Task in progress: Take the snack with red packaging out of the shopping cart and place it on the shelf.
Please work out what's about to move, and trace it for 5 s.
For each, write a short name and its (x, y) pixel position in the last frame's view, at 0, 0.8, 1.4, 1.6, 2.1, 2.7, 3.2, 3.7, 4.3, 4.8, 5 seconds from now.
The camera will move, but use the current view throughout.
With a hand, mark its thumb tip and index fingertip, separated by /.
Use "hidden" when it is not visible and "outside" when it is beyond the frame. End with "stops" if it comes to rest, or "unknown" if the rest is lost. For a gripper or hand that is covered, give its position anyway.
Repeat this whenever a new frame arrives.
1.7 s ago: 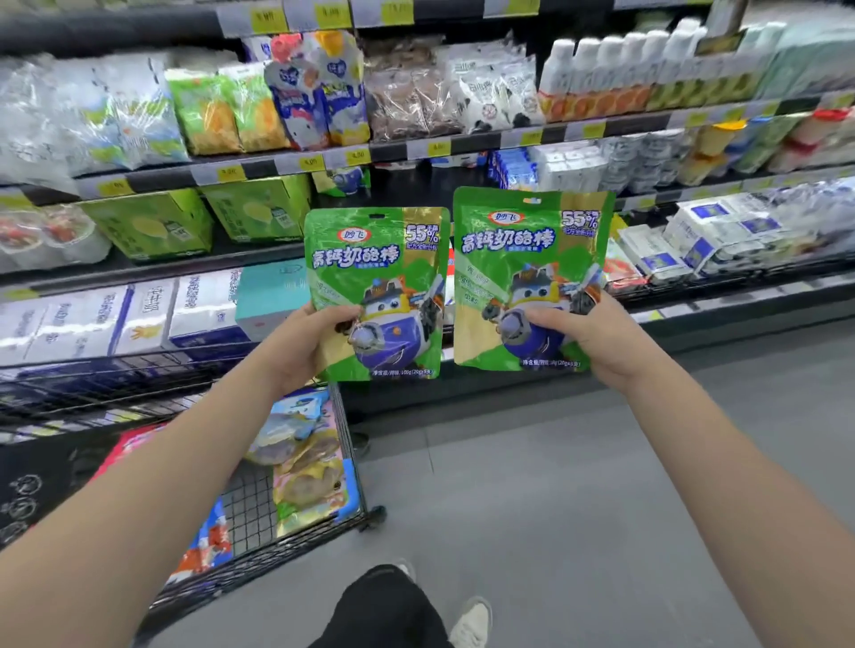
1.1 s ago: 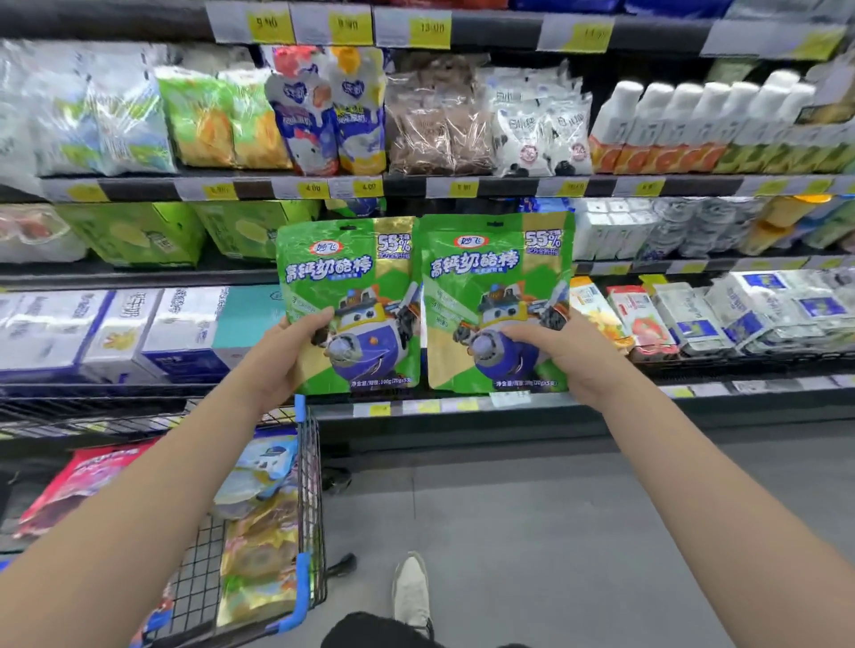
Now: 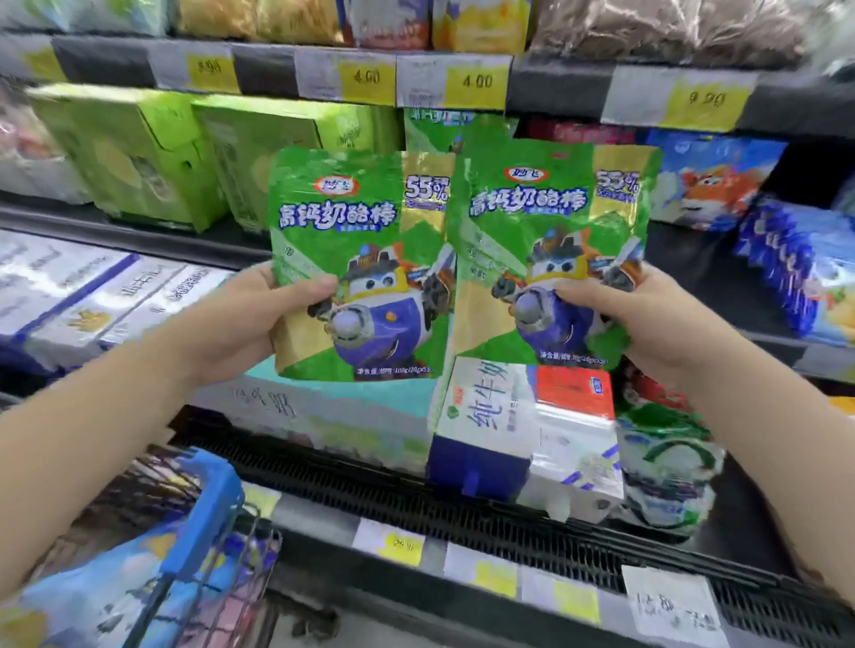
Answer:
green cheese stick pouch: (363, 265) (351, 255) (327, 252) (321, 249) (337, 241) (417, 208) (442, 176) (445, 155) stops
green cheese stick pouch: (552, 254) (519, 223) (467, 165) (454, 162) (461, 152) (485, 100) hidden hidden hidden hidden hidden
left hand: (339, 292)/(360, 275) (328, 267)/(346, 265) (305, 260)/(322, 259) (297, 254)/(312, 253) (315, 250)/(321, 258) (395, 213)/(394, 212) (429, 206)/(396, 182) (432, 237)/(382, 184) (430, 232)/(382, 174) (430, 234)/(380, 186) (430, 236)/(383, 195)
right hand: (564, 292)/(550, 271) (522, 247)/(528, 230) (466, 200)/(482, 176) (454, 204)/(467, 179) (453, 196)/(467, 180) (499, 166)/(489, 184) (449, 239)/(462, 208) (451, 229)/(473, 201) (489, 213)/(495, 221) (490, 222)/(495, 221) (494, 222)/(499, 221)

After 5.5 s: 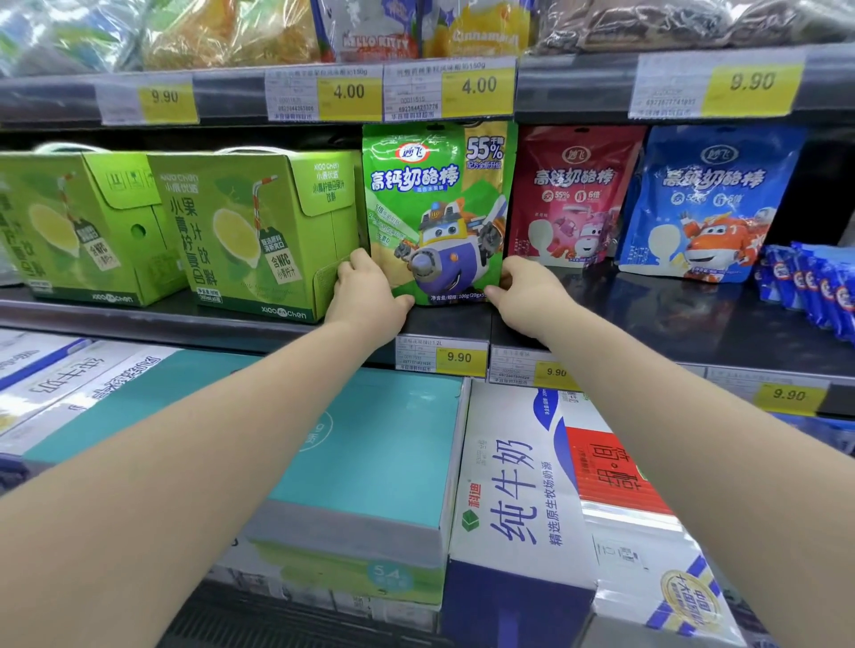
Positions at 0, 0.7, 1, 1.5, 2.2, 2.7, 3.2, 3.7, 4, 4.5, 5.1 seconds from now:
green cheese stick pouch: (438, 214) (420, 234) (420, 234) (420, 234) (420, 234) (420, 234) (420, 234) (420, 234) (420, 234) (420, 234) hidden
left hand: (413, 296)/(364, 263) (414, 309)/(383, 269) (427, 302)/(416, 263) outside unknown
right hand: (489, 287)/(495, 281) (512, 309)/(502, 292) (497, 292)/(487, 276) outside unknown

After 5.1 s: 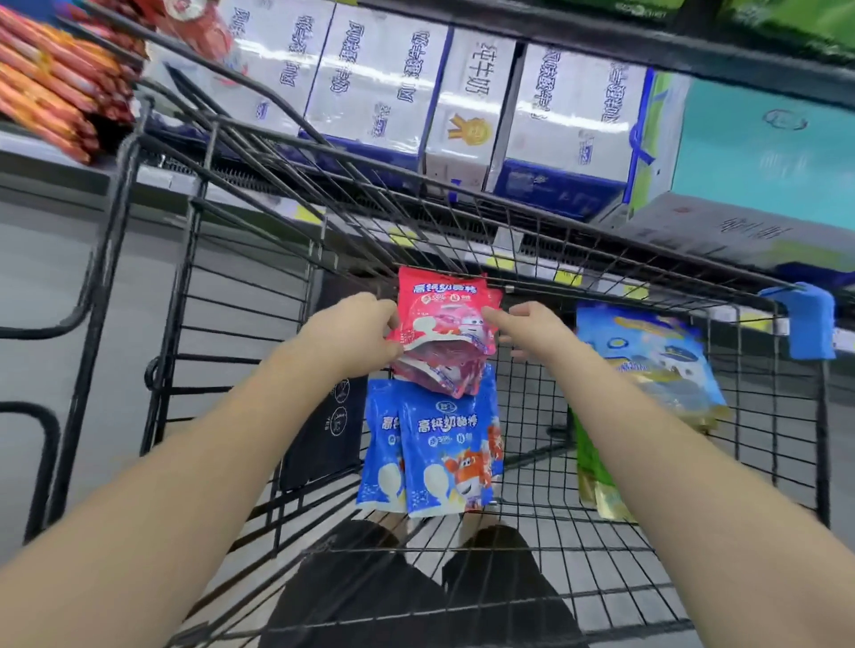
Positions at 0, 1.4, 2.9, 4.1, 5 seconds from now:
red cheese stick pouch: (442, 321) (505, 361) (551, 361) (757, 324) outside
red cheese stick pouch: (448, 371) (448, 371) (452, 343) (590, 297) outside
left hand: (408, 345)/(395, 324) (409, 353)/(396, 329) (427, 365)/(429, 346) (533, 336)/(543, 270) outside
right hand: (481, 310)/(507, 317) (513, 382)/(520, 365) (570, 367)/(569, 362) (843, 392)/(832, 354) outside

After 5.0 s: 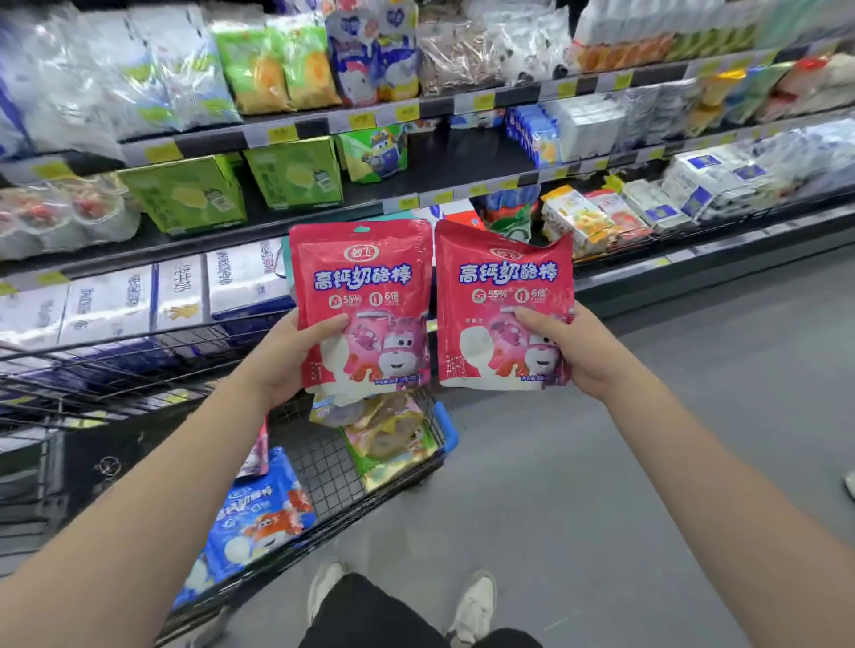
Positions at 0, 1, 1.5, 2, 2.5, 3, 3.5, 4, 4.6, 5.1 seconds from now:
red cheese stick pouch: (504, 307) (537, 150) (535, 132) (506, 158) (489, 154) (481, 140) (460, 123) (435, 107) (434, 100) (432, 87)
red cheese stick pouch: (362, 307) (438, 183) (456, 167) (440, 178) (422, 171) (421, 164) (414, 167) (414, 172) (421, 170) (433, 165)
left hand: (348, 322)/(354, 313) (440, 179)/(424, 196) (463, 161)/(436, 180) (438, 186)/(430, 184) (424, 181)/(419, 173) (424, 171)/(416, 163) (418, 171)/(410, 165) (415, 177)/(409, 167) (424, 176)/(415, 165) (431, 170)/(427, 162)
right hand: (516, 315)/(513, 301) (542, 169)/(539, 167) (533, 153)/(526, 153) (509, 165)/(501, 162) (494, 156)/(485, 150) (488, 142)/(479, 134) (463, 126)/(459, 118) (436, 115)/(435, 102) (436, 130)/(441, 115) (436, 133)/(439, 125)

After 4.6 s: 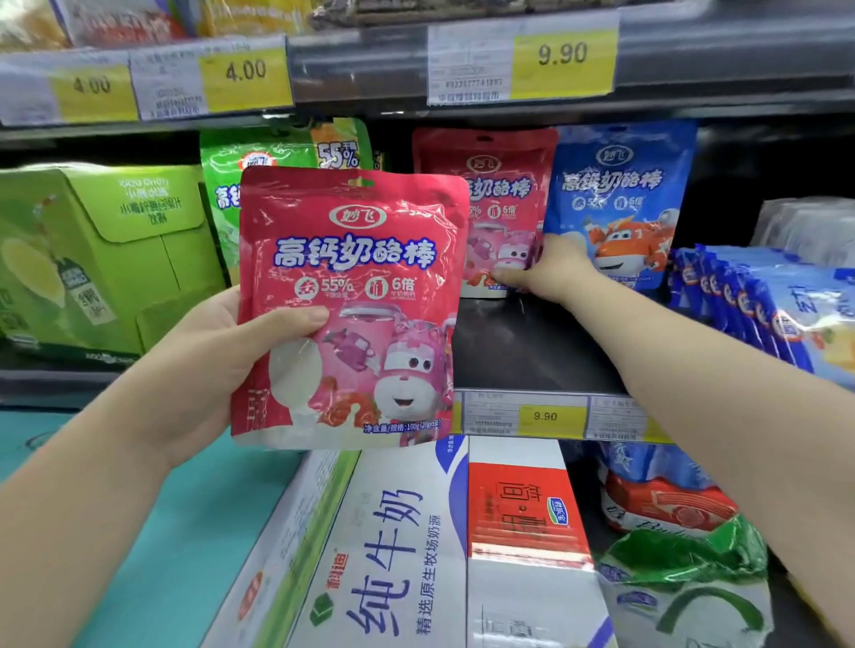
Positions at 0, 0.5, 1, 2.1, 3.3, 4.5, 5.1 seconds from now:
red cheese stick pouch: (490, 211) (486, 185) hidden hidden hidden hidden hidden
red cheese stick pouch: (349, 309) (392, 302) (478, 249) (479, 216) (482, 224) hidden hidden
left hand: (326, 319)/(338, 295) (367, 311)/(375, 290) (458, 256)/(460, 251) (472, 296)/(419, 249) (460, 332)/(441, 291) unknown
right hand: (487, 269)/(512, 251) (484, 274)/(502, 267) (565, 222)/(520, 265) (489, 297)/(510, 260) (535, 320)/(545, 293) unknown

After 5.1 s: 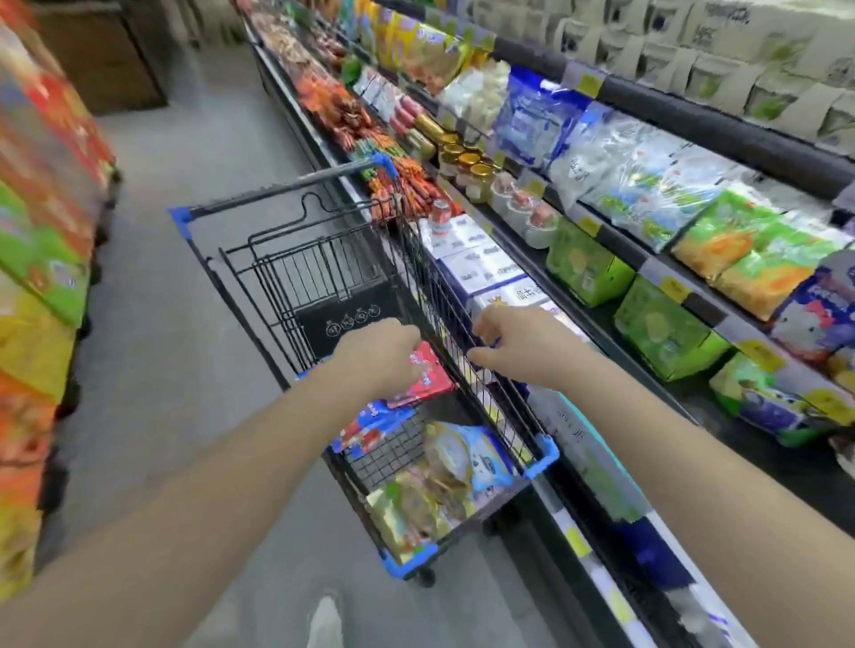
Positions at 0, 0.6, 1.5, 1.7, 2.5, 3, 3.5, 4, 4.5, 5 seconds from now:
red cheese stick pouch: (422, 375) (422, 375) (422, 375) (422, 375) (422, 375) (422, 375) (413, 370) (411, 368) (422, 373) (423, 394)
red cheese stick pouch: hidden hidden hidden hidden hidden hidden hidden hidden (406, 342) (414, 367)
left hand: (423, 361)/(415, 342) (304, 311)/(307, 304) (359, 274)/(363, 273) (376, 282)/(381, 281) (380, 327)/(385, 326) (384, 341)/(390, 341) (387, 344)/(392, 345) (387, 343)/(391, 343) (388, 347)/(391, 348) (400, 368)/(402, 359)
right hand: (471, 352)/(478, 336) (351, 326)/(367, 321) (397, 294)/(410, 298) (400, 301)/(412, 307) (405, 348)/(413, 355) (410, 373)/(421, 381) (407, 376)/(419, 392) (401, 368)/(407, 380) (418, 380)/(421, 377) (422, 403)/(428, 397)

